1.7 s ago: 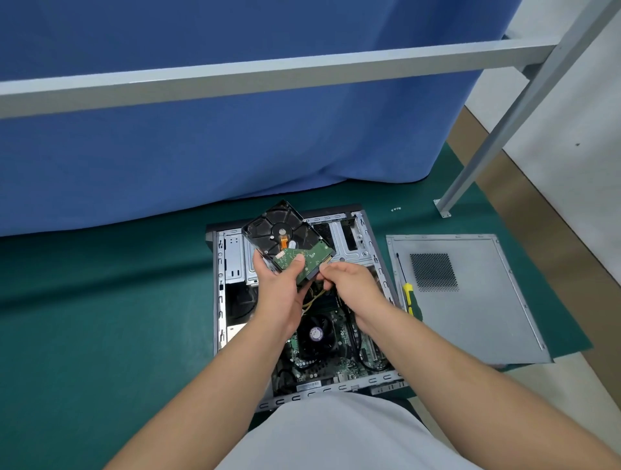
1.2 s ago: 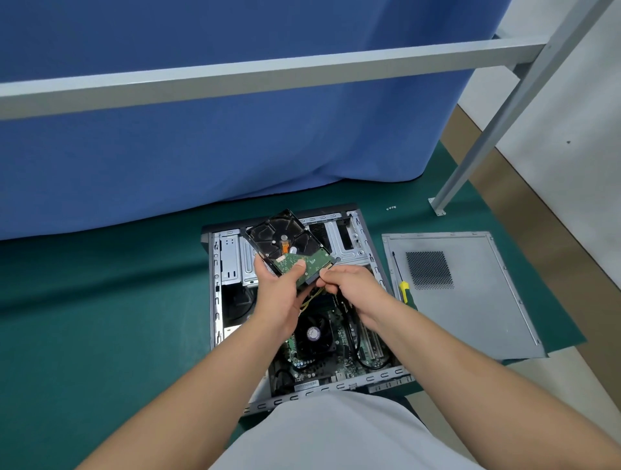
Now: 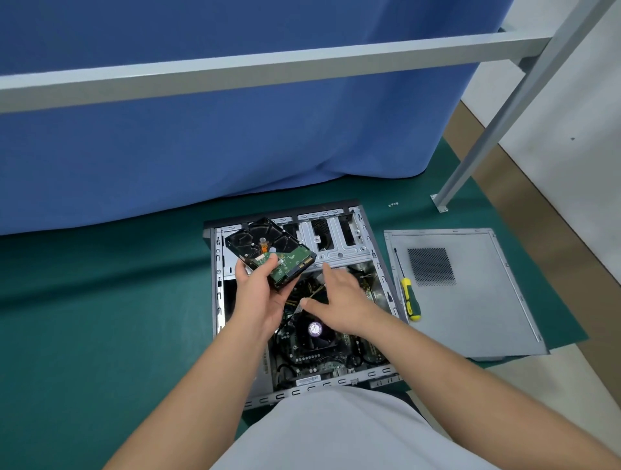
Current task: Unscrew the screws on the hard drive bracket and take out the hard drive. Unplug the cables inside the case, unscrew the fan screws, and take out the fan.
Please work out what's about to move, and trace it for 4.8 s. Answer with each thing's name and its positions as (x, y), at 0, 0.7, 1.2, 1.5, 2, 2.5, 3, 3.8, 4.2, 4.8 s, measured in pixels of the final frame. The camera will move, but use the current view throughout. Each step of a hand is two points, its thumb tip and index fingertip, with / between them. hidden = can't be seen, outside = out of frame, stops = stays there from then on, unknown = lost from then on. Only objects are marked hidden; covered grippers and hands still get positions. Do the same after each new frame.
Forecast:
hard drive: (271, 252) (316, 233) (338, 242) (372, 224) (407, 199) (390, 181) stops
left hand: (280, 258)/(266, 251) (285, 242)/(284, 238) (320, 234)/(324, 238) (361, 212)/(365, 223) (334, 200)/(325, 212) (330, 198)/(320, 212) (329, 199)/(320, 213) (338, 210)/(332, 206) (321, 260)/(322, 247) (342, 248)/(344, 244)
right hand: (303, 300)/(325, 259) (330, 245)/(331, 239) (345, 261)/(368, 229) (360, 245)/(386, 233) (395, 194)/(408, 193) (377, 179)/(394, 172) (374, 190)/(394, 175) (366, 224)/(365, 221) (345, 274)/(345, 270) (346, 255)/(341, 259)

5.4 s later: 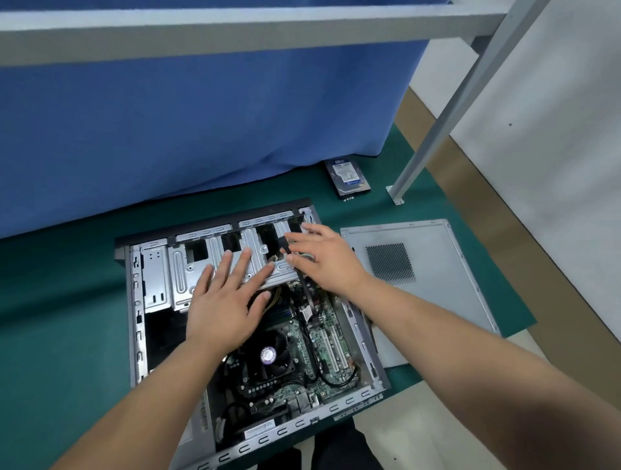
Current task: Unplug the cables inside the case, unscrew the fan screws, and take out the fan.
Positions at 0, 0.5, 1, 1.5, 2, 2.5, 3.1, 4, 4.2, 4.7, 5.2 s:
black SATA data cable with white tag: (305, 281) (301, 279) (301, 273) (302, 273) (303, 273) (303, 272) (303, 272) (307, 280) (302, 282) (271, 270) (251, 279)
left hand: (265, 290)/(267, 260) (269, 295)/(268, 260) (281, 326)/(290, 311) (320, 309)/(303, 296) (306, 302)/(302, 295) (311, 301)/(306, 294) (311, 306)/(304, 302) (312, 310)/(306, 303) (310, 306)/(301, 301) (308, 307)/(311, 304) (281, 291)/(292, 309)
right hand: (288, 254)/(287, 246) (280, 246)/(280, 239) (276, 245)/(272, 236) (277, 245)/(273, 237) (277, 245)/(273, 239) (276, 245)/(273, 239) (277, 245)/(273, 239) (278, 246)/(278, 243) (280, 245)/(280, 246) (304, 244)/(302, 259) (303, 287)/(286, 288)

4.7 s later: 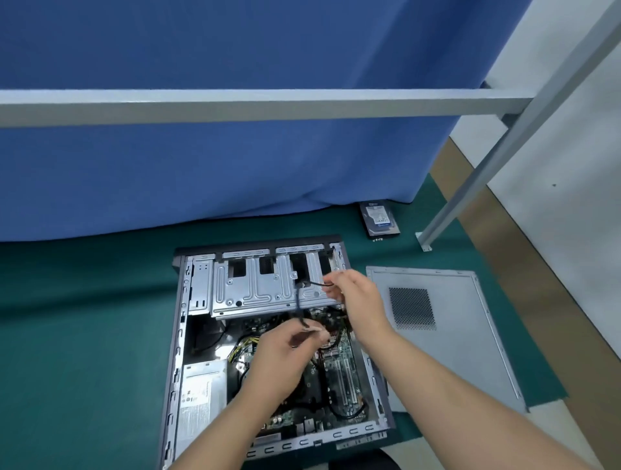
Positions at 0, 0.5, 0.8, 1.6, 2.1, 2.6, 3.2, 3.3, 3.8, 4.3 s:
black SATA data cable with white tag: (298, 294) (280, 300) (279, 303) (278, 307) (271, 301) (285, 300) (331, 251) (345, 233) (353, 215) (345, 210)
left hand: (325, 332)/(328, 329) (304, 314)/(312, 331) (306, 320)/(306, 340) (270, 296)/(271, 287) (268, 289)/(270, 287) (278, 272)/(284, 281) (314, 217)/(321, 228) (303, 220)/(305, 228) (280, 237)/(276, 247) (281, 237)/(276, 250)
right hand: (330, 275)/(326, 288) (324, 313)/(308, 311) (305, 327)/(301, 314) (304, 326)/(307, 322) (294, 324)/(291, 327) (301, 321)/(300, 327) (345, 268)/(345, 271) (360, 246)/(360, 248) (353, 233)/(363, 234) (346, 239)/(361, 237)

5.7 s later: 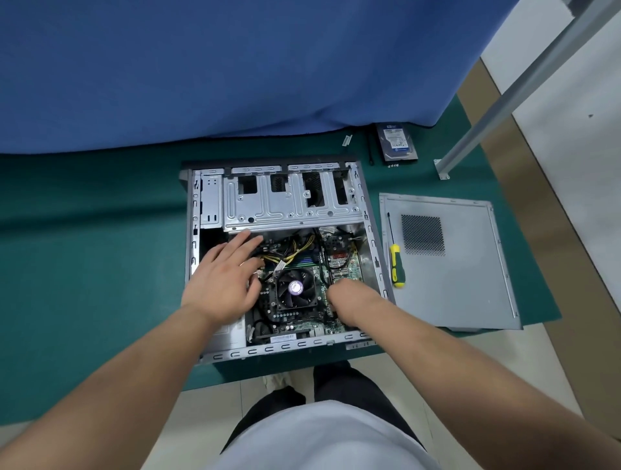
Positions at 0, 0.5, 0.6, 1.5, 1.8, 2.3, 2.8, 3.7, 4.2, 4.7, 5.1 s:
black SATA power cable: (329, 282) (327, 246) (324, 234) (141, 214) (155, 225) (164, 219) stops
yellow and black power wires: (291, 255) (291, 255) (291, 255) (291, 255) (291, 255) (291, 255) (291, 255) (252, 262) stops
left hand: (257, 275)/(260, 265) (280, 276)/(287, 270) (292, 280)/(298, 269) (155, 223)/(145, 203) (172, 225)/(165, 234) (230, 244)/(232, 223) (224, 247)/(233, 223) (221, 250)/(232, 222) stops
right hand: (352, 305)/(341, 306) (328, 267)/(323, 269) (325, 242)/(318, 245) (343, 260)/(334, 228) (346, 266)/(336, 242) (346, 267)/(341, 255) (278, 268)/(274, 260) (261, 270)/(263, 272) stops

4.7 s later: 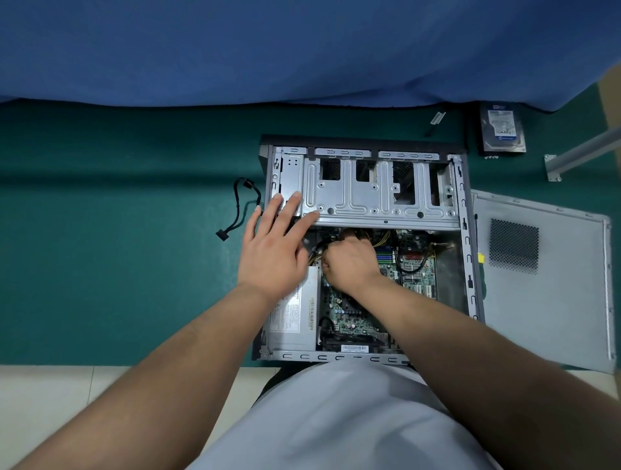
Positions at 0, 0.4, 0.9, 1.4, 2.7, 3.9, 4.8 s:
yellow and green screwdriver: (480, 258) (480, 258) (480, 258) (480, 258) (480, 258) (513, 221) (461, 266)
yellow and black power wires: (318, 253) (317, 253) (317, 254) (317, 253) (347, 248) (337, 241) (337, 241)
left hand: (297, 244)/(310, 211) (297, 243)/(311, 211) (296, 244)/(309, 211) (296, 244)/(310, 212) (308, 250)/(300, 264) (376, 256)/(384, 231) (386, 305)/(377, 286)
right hand: (330, 263)/(331, 261) (329, 265)/(331, 264) (329, 265)/(331, 264) (326, 261)/(327, 263) (406, 257)/(404, 244) (515, 254)/(510, 240) (469, 256)/(492, 239)

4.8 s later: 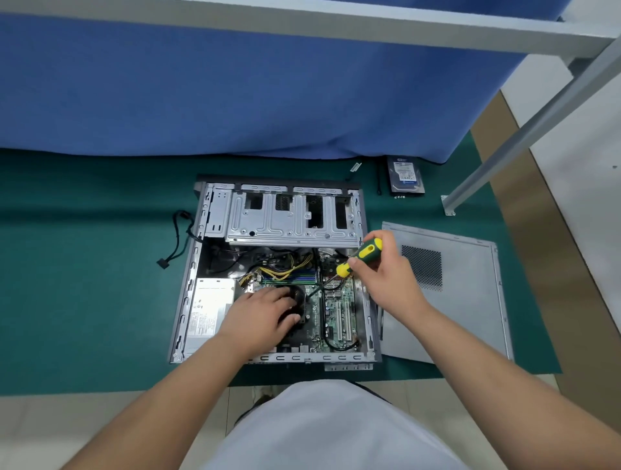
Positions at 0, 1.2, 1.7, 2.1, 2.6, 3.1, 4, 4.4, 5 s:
yellow and green screwdriver: (345, 268) (314, 275) (316, 268) (312, 277) (307, 282) stops
right hand: (350, 259)/(363, 245) (314, 277)/(307, 264) (300, 264)/(317, 250) (294, 259)/(311, 243) (297, 263)/(309, 246) (299, 277)/(297, 258) (317, 271)/(304, 270) (298, 267)/(307, 261) (320, 271)/(300, 271)

